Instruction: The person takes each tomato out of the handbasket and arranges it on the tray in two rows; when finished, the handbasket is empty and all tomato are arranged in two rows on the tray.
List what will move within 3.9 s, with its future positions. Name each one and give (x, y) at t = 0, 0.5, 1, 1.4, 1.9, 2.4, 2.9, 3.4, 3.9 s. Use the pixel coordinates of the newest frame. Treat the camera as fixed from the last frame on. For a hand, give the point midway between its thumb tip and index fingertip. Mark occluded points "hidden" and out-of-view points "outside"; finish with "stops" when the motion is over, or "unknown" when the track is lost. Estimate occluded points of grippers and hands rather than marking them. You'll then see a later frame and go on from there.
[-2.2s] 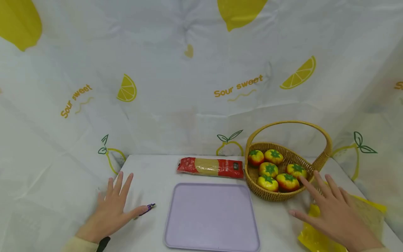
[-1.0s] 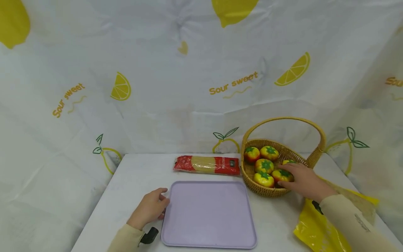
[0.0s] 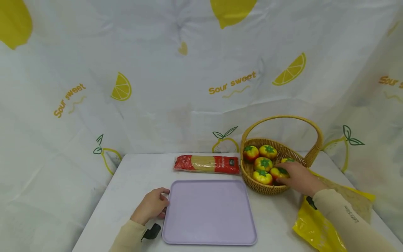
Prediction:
yellow-red tomato: (280, 175) (276, 166) (236, 168) (205, 180) (186, 191) stops
right hand: (281, 174) (277, 164) (236, 168) (205, 180) (185, 191) (183, 193) (183, 193) (215, 179) (263, 170)

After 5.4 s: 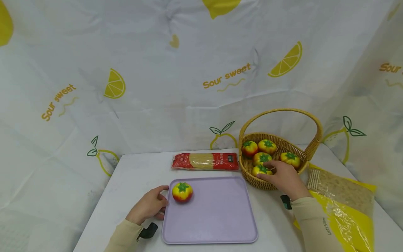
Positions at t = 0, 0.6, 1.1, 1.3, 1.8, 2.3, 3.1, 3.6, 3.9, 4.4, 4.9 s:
yellow-red tomato: (262, 172) (266, 171) (268, 168) (263, 166) (229, 173) (210, 185) (206, 190) stops
right hand: (266, 171) (268, 169) (270, 165) (265, 165) (233, 173) (211, 185) (208, 190) (208, 190) (208, 190) (208, 189) (215, 182)

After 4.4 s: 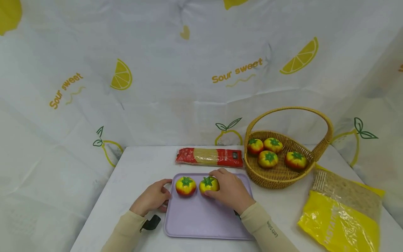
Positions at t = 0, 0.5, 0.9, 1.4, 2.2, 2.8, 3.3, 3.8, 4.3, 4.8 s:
yellow-red tomato: (296, 160) (296, 160) (296, 160) (296, 160) (294, 159) (291, 158) (259, 166) (238, 182) (236, 187) (236, 188)
right hand: (212, 185) (220, 179) (265, 166) (299, 160) (298, 160) (293, 160) (261, 169) (241, 186) (239, 191) (239, 190)

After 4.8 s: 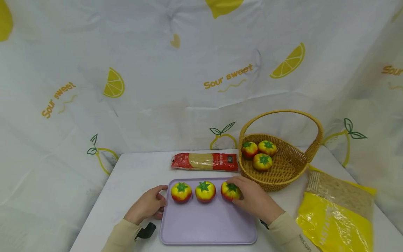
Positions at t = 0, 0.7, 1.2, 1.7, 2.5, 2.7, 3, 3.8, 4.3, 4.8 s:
yellow-red tomato: (263, 162) (263, 162) (263, 162) (263, 162) (262, 162) (263, 162) (263, 163) (255, 164) (222, 175) (190, 205)
right hand: (235, 194) (235, 193) (241, 184) (272, 165) (267, 163) (267, 163) (266, 163) (258, 166) (224, 178) (191, 208)

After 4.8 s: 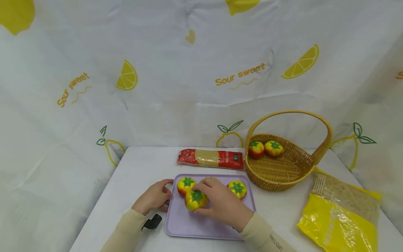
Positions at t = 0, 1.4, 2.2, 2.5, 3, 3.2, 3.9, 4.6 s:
yellow-red tomato: (196, 200) (184, 214) stops
right hand: (197, 202) (184, 215) (185, 210) (194, 203) (255, 163) (268, 156) (278, 144) (277, 147)

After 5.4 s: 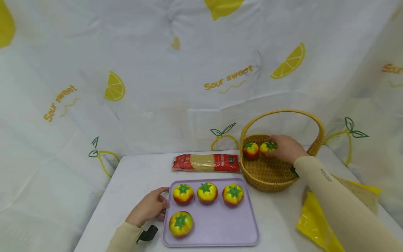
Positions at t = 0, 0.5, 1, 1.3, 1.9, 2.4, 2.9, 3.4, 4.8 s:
yellow-red tomato: (269, 149) (263, 158) (238, 182) (226, 197) (215, 211) (211, 216) (210, 220) (209, 221) (209, 223)
right hand: (272, 148) (265, 159) (238, 183) (226, 198) (215, 213) (211, 219) (209, 222) (209, 223) (220, 209)

